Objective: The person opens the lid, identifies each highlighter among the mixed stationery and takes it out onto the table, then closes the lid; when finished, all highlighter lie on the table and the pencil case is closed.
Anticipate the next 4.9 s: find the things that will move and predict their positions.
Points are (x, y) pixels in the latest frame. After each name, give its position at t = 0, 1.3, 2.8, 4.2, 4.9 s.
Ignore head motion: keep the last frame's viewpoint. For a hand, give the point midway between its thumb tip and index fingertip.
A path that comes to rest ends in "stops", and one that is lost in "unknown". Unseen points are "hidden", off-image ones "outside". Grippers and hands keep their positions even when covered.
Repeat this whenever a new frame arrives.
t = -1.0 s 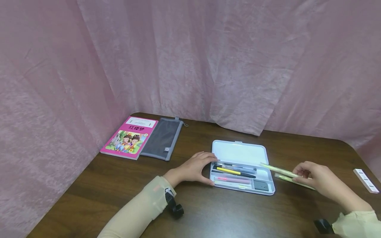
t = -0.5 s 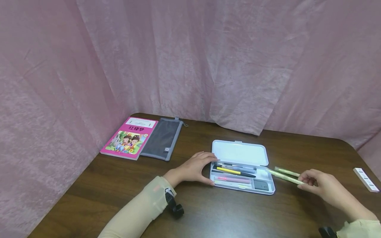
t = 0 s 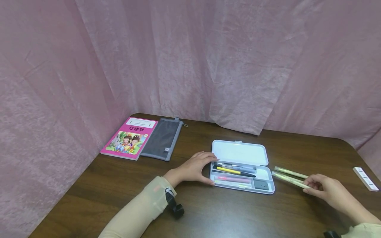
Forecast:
right hand: (301, 188) (304, 189) (277, 165) (243, 170) (241, 172)

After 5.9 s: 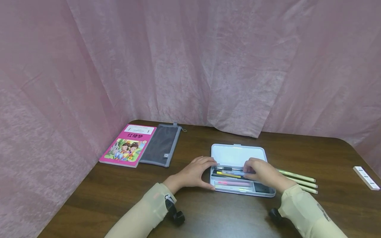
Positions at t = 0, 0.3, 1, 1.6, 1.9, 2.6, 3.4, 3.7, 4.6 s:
blue highlighter: (236, 171) (238, 172) (249, 170) (262, 171) (271, 173) (286, 179) (295, 187) (295, 187) (298, 189)
right hand: (242, 175) (243, 174) (253, 172) (266, 174) (275, 176) (292, 183) (300, 191) stops

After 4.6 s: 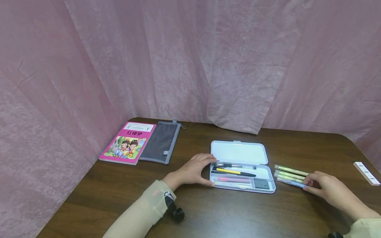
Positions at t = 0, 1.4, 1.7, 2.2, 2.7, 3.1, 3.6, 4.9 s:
right hand: (301, 187) (295, 175) (287, 174) (268, 173) (252, 178) (244, 183) (239, 186) (240, 186)

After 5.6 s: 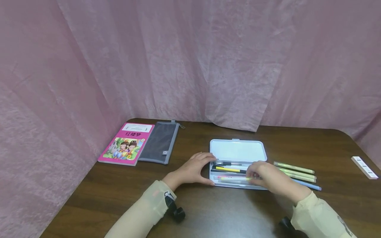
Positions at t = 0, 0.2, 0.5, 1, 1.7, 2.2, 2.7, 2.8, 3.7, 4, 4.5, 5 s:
white and yellow highlighter: (238, 178) (241, 177) (247, 175) (260, 172) (281, 176) (295, 181) (297, 184) (297, 184) (299, 186) stops
right hand: (245, 180) (248, 179) (255, 178) (269, 174) (290, 180) (302, 184) (304, 188) (304, 188) (306, 190) (307, 189) (298, 179) (278, 169)

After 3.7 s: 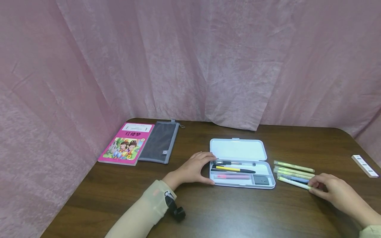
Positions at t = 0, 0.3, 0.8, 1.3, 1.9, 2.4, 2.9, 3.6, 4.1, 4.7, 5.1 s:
pink highlighter: (232, 177) (232, 177) (232, 177) (232, 177) (232, 177) (232, 177) (232, 177) (232, 178) (232, 178) (236, 175) (240, 172)
right hand: (306, 189) (307, 187) (298, 178) (278, 168) (254, 169) (241, 175) (235, 178) (234, 179) (235, 178) (239, 175) (244, 173)

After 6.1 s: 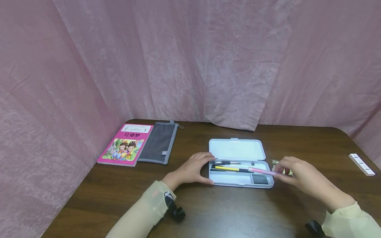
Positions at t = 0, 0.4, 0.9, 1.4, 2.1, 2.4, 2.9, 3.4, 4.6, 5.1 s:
pink highlighter: (267, 172) (283, 177) (294, 185) (296, 186) stops
right hand: (273, 175) (288, 180) (298, 187) (300, 188) (299, 189) (300, 189) (298, 185) (288, 174) (262, 156) (262, 157)

